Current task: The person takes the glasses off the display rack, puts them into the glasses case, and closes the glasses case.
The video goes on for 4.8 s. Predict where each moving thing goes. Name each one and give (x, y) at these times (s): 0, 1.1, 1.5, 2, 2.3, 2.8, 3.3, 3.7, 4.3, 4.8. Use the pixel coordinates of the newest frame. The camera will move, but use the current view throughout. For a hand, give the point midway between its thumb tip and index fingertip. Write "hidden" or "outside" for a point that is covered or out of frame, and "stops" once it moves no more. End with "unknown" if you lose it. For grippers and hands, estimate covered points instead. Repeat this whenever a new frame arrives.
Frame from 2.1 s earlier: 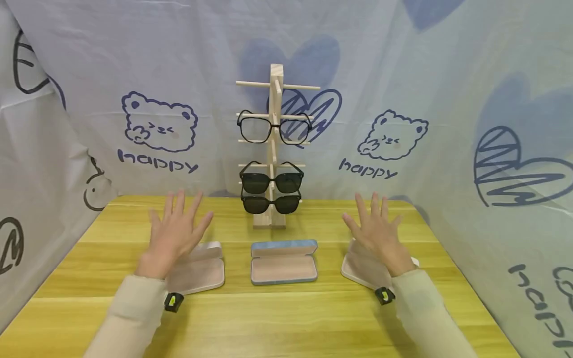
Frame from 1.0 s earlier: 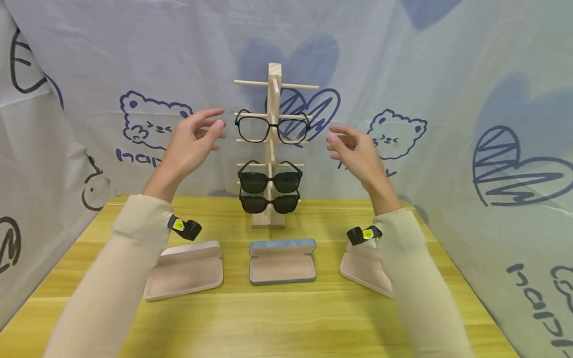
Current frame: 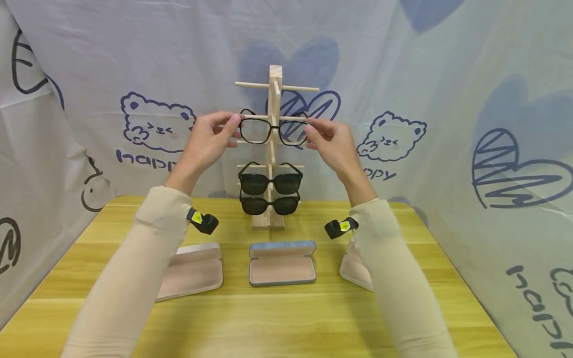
black-framed clear eyeglasses: (274, 128) (274, 165) (274, 187) (278, 217) (282, 229) (289, 243) (289, 246) stops
left hand: (243, 120) (237, 150) (236, 175) (239, 204) (244, 216) (249, 227) (251, 229) (251, 228) stops
right hand: (304, 127) (308, 157) (309, 176) (312, 201) (315, 212) (320, 221) (319, 223) (318, 226) (313, 233) (312, 239)

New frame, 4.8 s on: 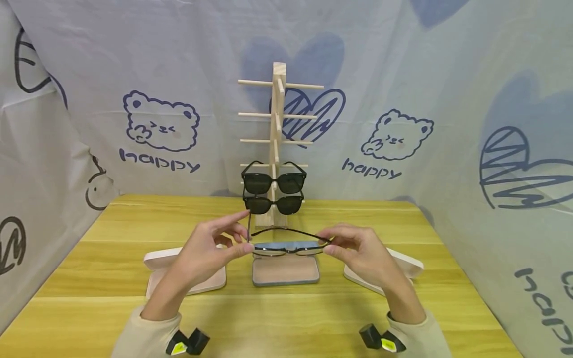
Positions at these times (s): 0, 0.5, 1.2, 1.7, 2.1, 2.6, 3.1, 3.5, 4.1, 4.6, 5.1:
black-framed clear eyeglasses: (290, 250) (290, 250) (285, 247) (279, 243) (274, 243) (260, 245) (244, 246) (226, 252) (208, 262) (196, 267) (191, 271)
left hand: (252, 225) (253, 226) (252, 232) (250, 230) (245, 232) (233, 234) (217, 237) (201, 242) (182, 256) (171, 261) (166, 267)
right hand: (317, 239) (316, 239) (309, 233) (303, 231) (298, 233) (286, 234) (273, 236) (257, 239) (238, 251) (228, 255) (223, 256)

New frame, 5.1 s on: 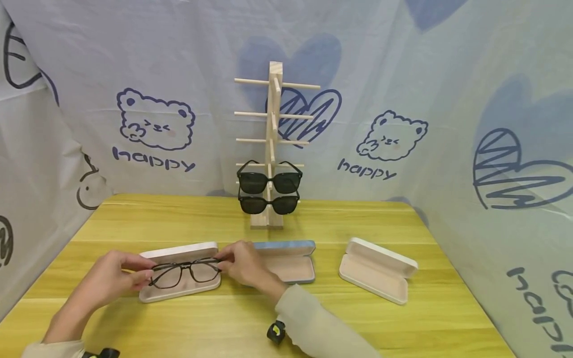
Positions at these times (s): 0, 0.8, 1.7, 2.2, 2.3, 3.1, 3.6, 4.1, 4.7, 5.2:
left hand: (159, 267) (155, 274) (155, 273) (155, 271) (152, 270) (149, 241) (153, 243) (153, 244) (154, 247) (155, 252)
right hand: (218, 257) (214, 262) (215, 263) (215, 262) (215, 260) (215, 239) (212, 240) (212, 241) (210, 243) (209, 249)

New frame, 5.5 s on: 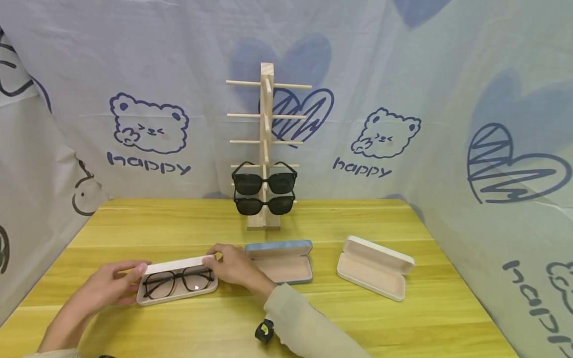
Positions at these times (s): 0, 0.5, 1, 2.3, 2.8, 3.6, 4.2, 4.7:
left hand: (153, 259) (153, 263) (154, 264) (155, 280) (159, 253) (212, 196) (228, 171) (237, 167)
right hand: (206, 254) (207, 258) (207, 260) (211, 267) (213, 258) (292, 194) (299, 173) (292, 169)

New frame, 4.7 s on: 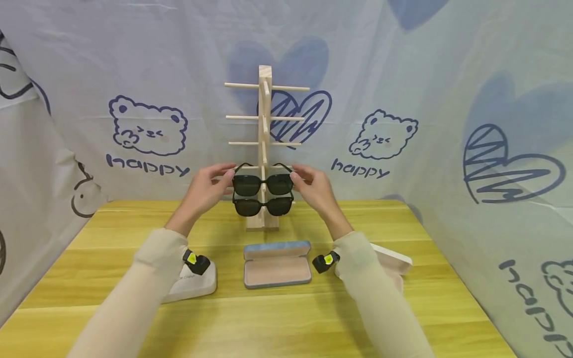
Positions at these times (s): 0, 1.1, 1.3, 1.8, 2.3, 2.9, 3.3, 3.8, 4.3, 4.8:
black sunglasses: (263, 183) (263, 183) (263, 184) (262, 193) (265, 207) (271, 228) (274, 232) stops
left hand: (236, 169) (237, 171) (236, 172) (233, 181) (236, 196) (240, 216) (242, 220) stops
right hand: (290, 170) (289, 169) (290, 170) (291, 177) (295, 190) (299, 209) (301, 212) (299, 214) (298, 215) (296, 220)

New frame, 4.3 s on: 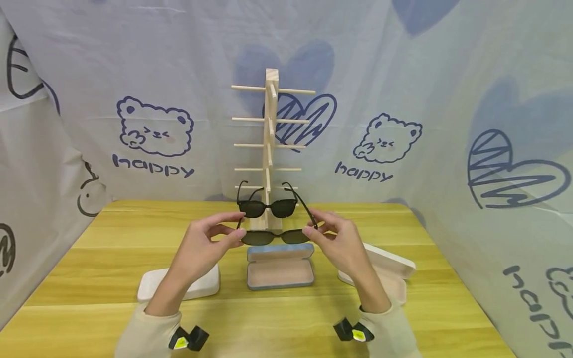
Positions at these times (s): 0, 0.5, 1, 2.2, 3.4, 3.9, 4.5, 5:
black sunglasses: (278, 237) (276, 237) (275, 238) (276, 240) (276, 241) (275, 246) (278, 252) (281, 262)
left hand: (246, 221) (246, 222) (245, 222) (244, 225) (248, 232) (250, 238) (252, 242) (254, 253)
right hand: (303, 217) (300, 222) (298, 227) (296, 228) (296, 229) (296, 232) (296, 237) (304, 249)

